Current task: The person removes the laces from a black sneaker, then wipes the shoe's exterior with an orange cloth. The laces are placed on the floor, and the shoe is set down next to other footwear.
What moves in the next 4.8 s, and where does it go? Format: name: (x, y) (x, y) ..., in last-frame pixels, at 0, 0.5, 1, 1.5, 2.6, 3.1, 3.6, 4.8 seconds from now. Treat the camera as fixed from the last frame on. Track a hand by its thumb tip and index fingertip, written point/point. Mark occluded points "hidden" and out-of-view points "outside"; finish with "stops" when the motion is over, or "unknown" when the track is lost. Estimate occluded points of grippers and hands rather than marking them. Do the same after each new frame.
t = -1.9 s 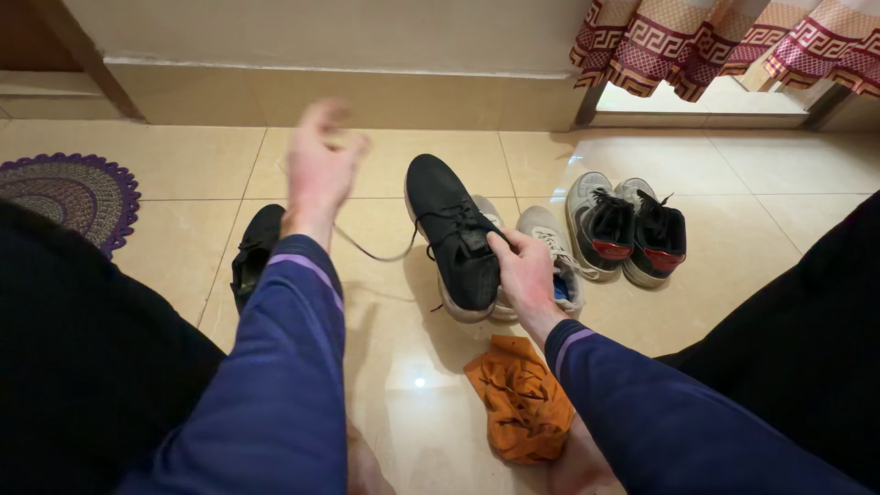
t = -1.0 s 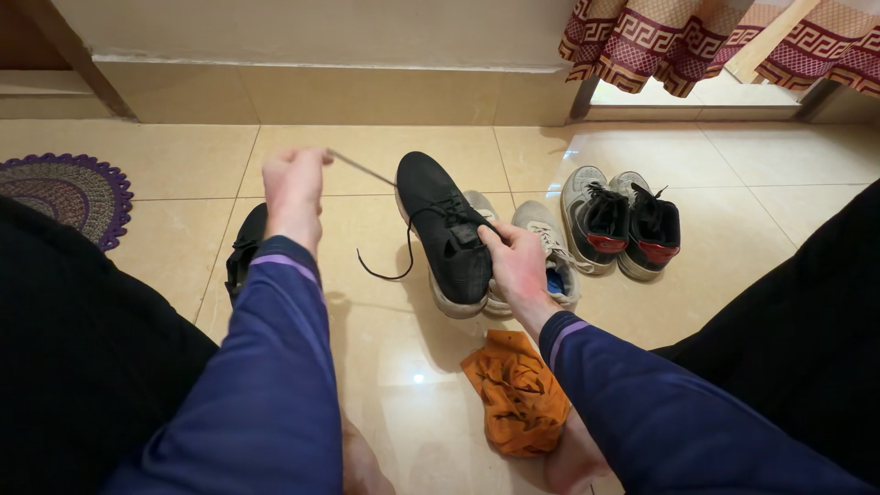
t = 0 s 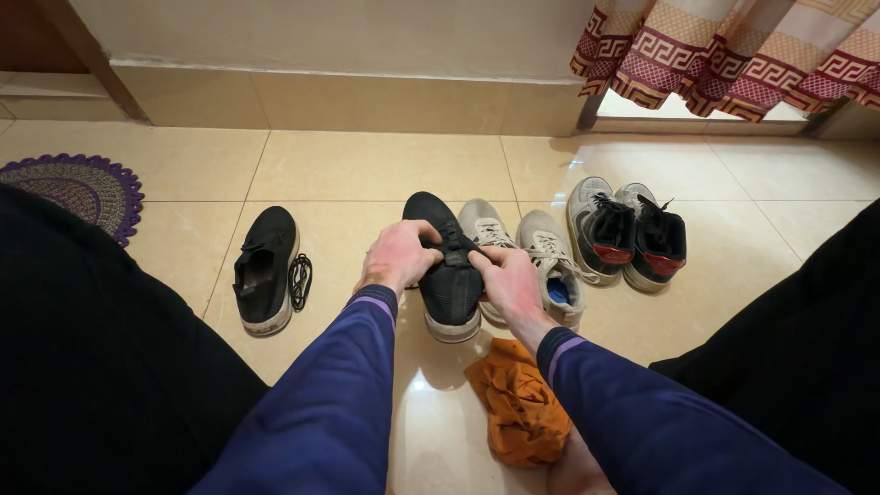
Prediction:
black sneaker: (445, 265) (440, 265) (442, 265) (437, 265) (447, 272) (441, 266) (436, 247) (447, 209)
black shoelace: (447, 242) (443, 240) (446, 243) (403, 288) (411, 194) (435, 244) (443, 223) (470, 195)
left hand: (440, 256)/(434, 242) (451, 240)/(439, 237) (436, 249)/(437, 240) (447, 231)/(440, 238) (298, 57)/(307, 90) (435, 241)/(407, 229) (413, 224)/(412, 207) (452, 167)/(448, 189)
right hand: (472, 254)/(468, 253) (469, 251)/(467, 252) (469, 252)/(465, 251) (468, 250)/(468, 247) (479, 261)/(485, 254) (471, 255)/(472, 255) (463, 242)/(454, 249) (448, 218)/(444, 219)

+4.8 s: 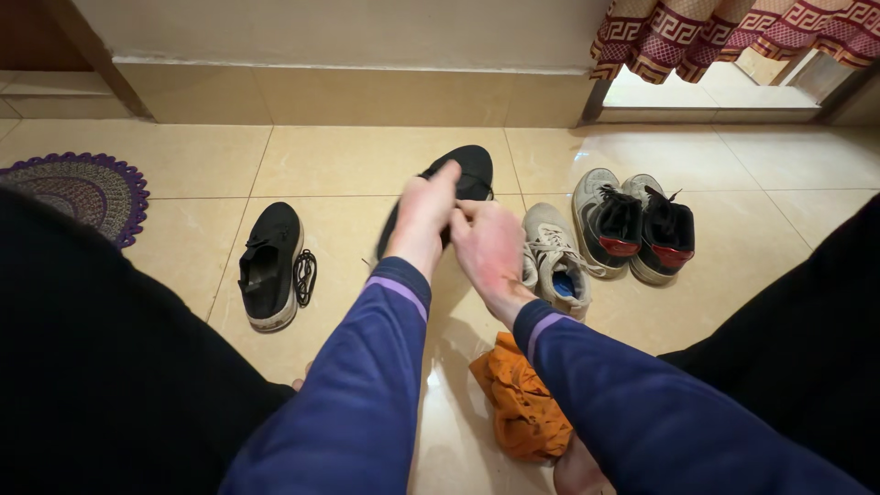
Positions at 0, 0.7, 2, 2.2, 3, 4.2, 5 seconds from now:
black sneaker: (451, 199) (437, 155) (449, 166) (450, 176) (454, 179) (446, 174) (442, 182)
black shoelace: (474, 184) (430, 160) (450, 170) (457, 183) (463, 192) (453, 185) (457, 177)
left hand: (456, 156)/(451, 179) (395, 154)/(408, 154) (413, 142)/(439, 147) (427, 145)/(446, 155) (430, 146)/(449, 159) (412, 143)/(436, 156) (409, 151)/(431, 161)
right hand: (452, 208)/(448, 209) (442, 191)/(441, 196) (461, 173)/(460, 168) (464, 179)/(466, 172) (483, 166)/(480, 170) (473, 180)/(469, 188) (505, 150)/(496, 163)

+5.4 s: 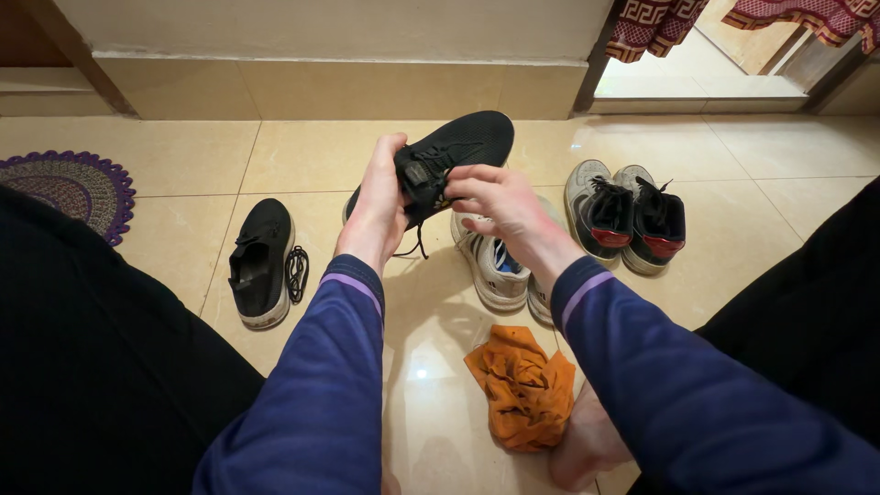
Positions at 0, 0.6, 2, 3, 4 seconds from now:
black sneaker: (432, 168) (434, 168) (432, 173) (446, 202) (438, 195)
black shoelace: (439, 170) (442, 172) (443, 167) (451, 191) (445, 188)
left hand: (396, 135)/(420, 150) (400, 135)/(423, 148) (399, 139)/(420, 150) (423, 160)/(440, 180) (423, 152)/(444, 176)
right hand: (457, 181)/(451, 178) (461, 175)/(457, 175) (530, 133)/(528, 145) (469, 174)/(469, 170) (452, 182)/(459, 174)

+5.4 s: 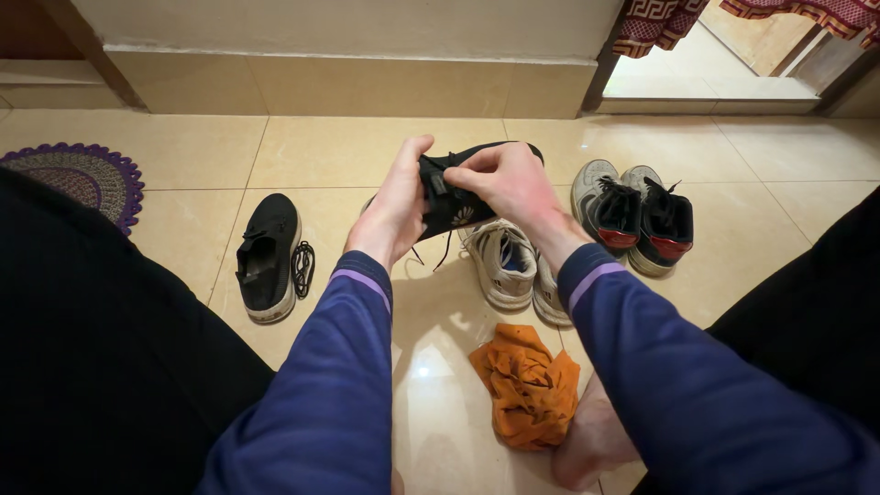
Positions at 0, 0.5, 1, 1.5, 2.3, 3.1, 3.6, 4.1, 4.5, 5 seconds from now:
black shoelace: (452, 197) (448, 207) (452, 194) (455, 189) (452, 184) (455, 201) (455, 228) stops
left hand: (427, 137)/(459, 167) (415, 144)/(449, 175) (431, 140)/(462, 174) (422, 135)/(454, 165) (428, 133)/(470, 162) (414, 124)/(477, 148) (410, 135)/(464, 174) (406, 134)/(460, 171) (408, 133)/(463, 173) (404, 130)/(455, 166)
right hand: (456, 175)/(464, 175) (455, 211)/(452, 215) (460, 184)/(468, 180) (460, 186)/(473, 193) (455, 177)/(463, 175) (444, 176)/(459, 173) (449, 223)/(450, 228) (446, 180)/(460, 189) (455, 211)/(462, 222) (442, 184)/(455, 188)

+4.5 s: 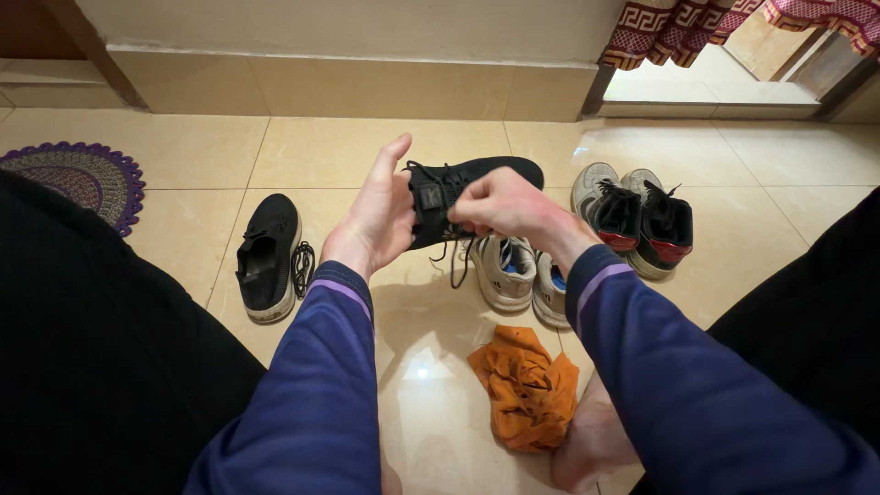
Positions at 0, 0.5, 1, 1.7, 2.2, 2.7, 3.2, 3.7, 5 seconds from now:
black sneaker: (443, 201) (439, 197) (440, 195) (426, 159) (428, 171) (441, 185) (445, 191) (446, 198) (451, 208)
black shoelace: (452, 223) (450, 227) (458, 229) (455, 230) (440, 224) (453, 224) (459, 224) (460, 229) (461, 240)
left hand: (406, 138)/(461, 177) (401, 134)/(453, 170) (400, 136)/(453, 170) (353, 106)/(436, 126) (370, 112)/(443, 140) (402, 122)/(451, 154) (405, 117)/(461, 160) (409, 124)/(459, 167) (443, 163)/(450, 190)
right hand: (453, 215)/(460, 226) (440, 188)/(453, 192) (447, 214)/(456, 224) (472, 332)/(470, 332) (468, 196)/(466, 200) (460, 179)/(463, 171) (473, 174)/(475, 176) (462, 174)/(468, 173) (462, 183)/(469, 179)

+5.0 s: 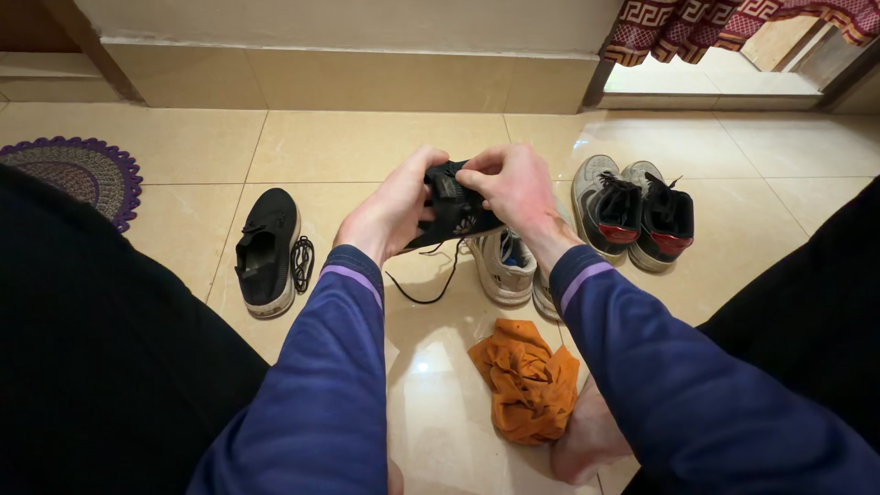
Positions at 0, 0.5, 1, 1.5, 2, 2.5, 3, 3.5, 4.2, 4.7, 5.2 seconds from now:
black sneaker: (450, 201) (427, 178) (447, 193) (442, 182) (447, 191) (439, 171) (448, 187) (438, 174) (443, 181) (444, 183) (449, 189)
black shoelace: (459, 234) (444, 211) (461, 229) (454, 218) (459, 228) (453, 212) (462, 227) (452, 220) (458, 222) (459, 223) (466, 229)
left hand: (442, 155)/(449, 183) (392, 122)/(435, 154) (428, 133)/(456, 169) (411, 125)/(445, 157) (425, 132)/(457, 165) (399, 117)/(437, 146) (424, 129)/(459, 161) (398, 117)/(438, 148) (417, 122)/(454, 157) (418, 124)/(452, 158) (429, 131)/(462, 164)
right hand: (461, 176)/(467, 172) (471, 180)/(468, 183) (466, 170)/(468, 164) (495, 193)/(494, 194) (466, 168)/(469, 163) (495, 179)/(497, 175) (467, 166)/(469, 163) (488, 180)/(491, 180) (463, 161)/(465, 154) (466, 167)/(469, 166) (463, 162)/(465, 156)

